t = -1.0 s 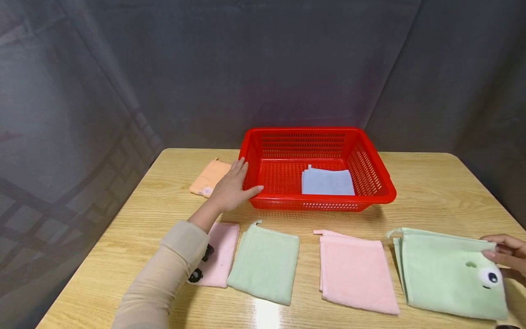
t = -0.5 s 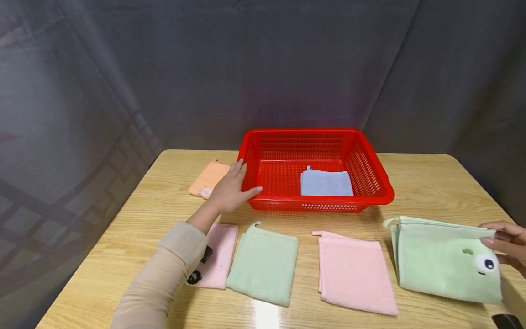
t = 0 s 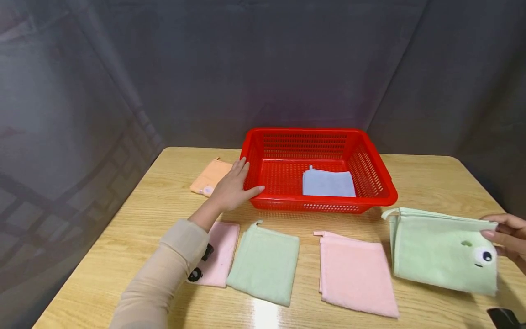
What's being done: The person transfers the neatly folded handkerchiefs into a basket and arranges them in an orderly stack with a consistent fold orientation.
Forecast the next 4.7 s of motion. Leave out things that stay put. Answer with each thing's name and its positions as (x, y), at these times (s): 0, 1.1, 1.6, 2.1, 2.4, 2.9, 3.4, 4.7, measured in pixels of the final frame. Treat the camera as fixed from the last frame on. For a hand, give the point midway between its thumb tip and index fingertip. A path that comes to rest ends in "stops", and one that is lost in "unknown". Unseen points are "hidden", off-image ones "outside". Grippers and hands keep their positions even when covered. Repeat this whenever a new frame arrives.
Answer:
light green handkerchief with cartoon eye: (443, 251) (425, 231) (420, 220) (414, 207) (411, 198) (406, 189) hidden hidden
right hand: (489, 228) (474, 211) (471, 202) (468, 191) (462, 183) (455, 174) unknown

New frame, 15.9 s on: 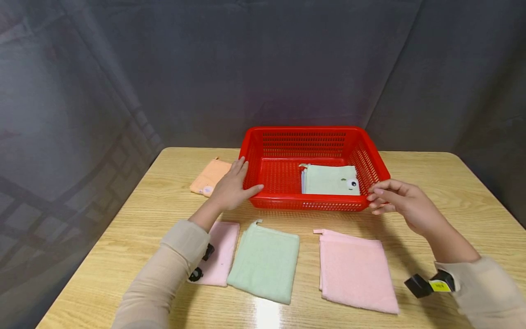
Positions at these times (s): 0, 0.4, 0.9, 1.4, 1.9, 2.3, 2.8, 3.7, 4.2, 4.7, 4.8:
right hand: (378, 194) (378, 211) (376, 228) (376, 235) (376, 237) (377, 242) (375, 250) (373, 250) (374, 242) (375, 235) (377, 234)

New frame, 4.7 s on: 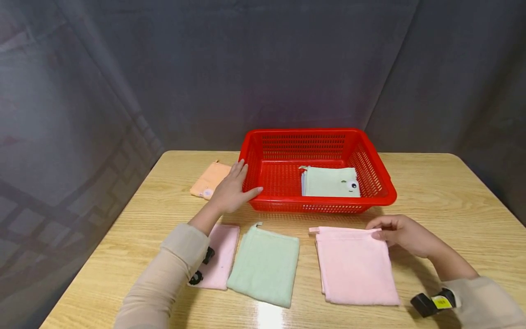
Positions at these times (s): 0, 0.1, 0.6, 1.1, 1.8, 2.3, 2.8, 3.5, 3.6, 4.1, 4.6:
plain pink handkerchief: (355, 266) (355, 264) (356, 259) (356, 255) (355, 248) (353, 241) (355, 241) (351, 236) (350, 235) (346, 225) hidden
right hand: (375, 237) (377, 235) (379, 231) (380, 229) (383, 223) (380, 217) (379, 215) (378, 210) (378, 208) (375, 196) unknown

